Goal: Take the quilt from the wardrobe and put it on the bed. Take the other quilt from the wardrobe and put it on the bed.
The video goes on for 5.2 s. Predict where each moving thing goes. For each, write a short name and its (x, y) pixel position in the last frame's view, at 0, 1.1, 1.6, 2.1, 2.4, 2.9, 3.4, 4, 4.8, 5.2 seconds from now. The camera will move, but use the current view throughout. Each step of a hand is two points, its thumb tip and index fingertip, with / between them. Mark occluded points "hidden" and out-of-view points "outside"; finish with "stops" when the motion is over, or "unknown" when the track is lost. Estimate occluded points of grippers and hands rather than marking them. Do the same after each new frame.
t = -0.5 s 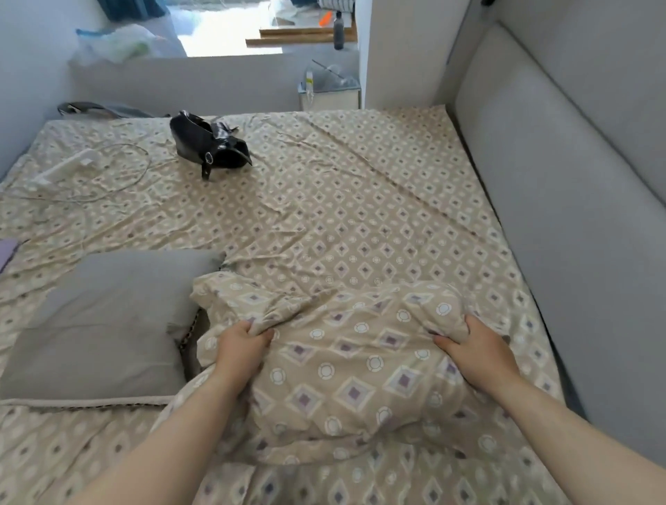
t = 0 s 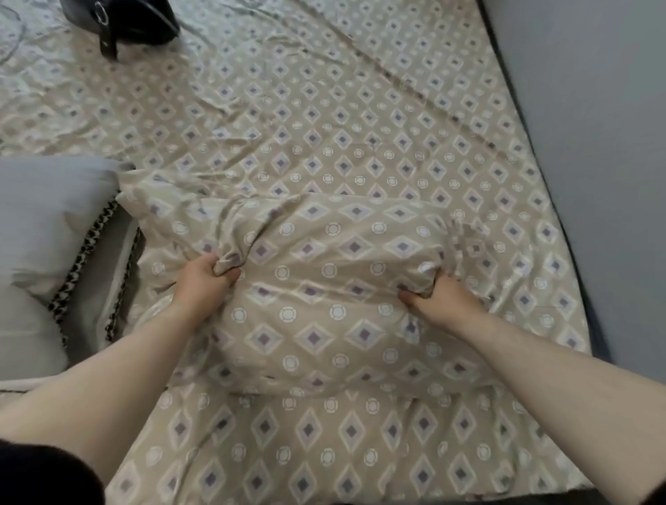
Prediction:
beige diamond-patterned quilt: (321, 297) (147, 424) (147, 424) hidden hidden hidden hidden hidden hidden hidden

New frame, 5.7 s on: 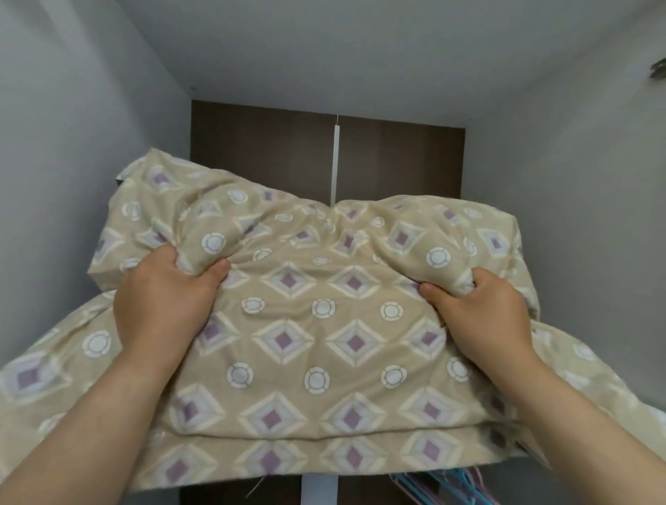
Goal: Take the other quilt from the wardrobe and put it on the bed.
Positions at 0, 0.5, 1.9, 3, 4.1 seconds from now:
left hand: (226, 254)/(196, 265) (211, 334)/(148, 359) unknown
right hand: (422, 279)/(452, 296) (658, 384)/outside unknown

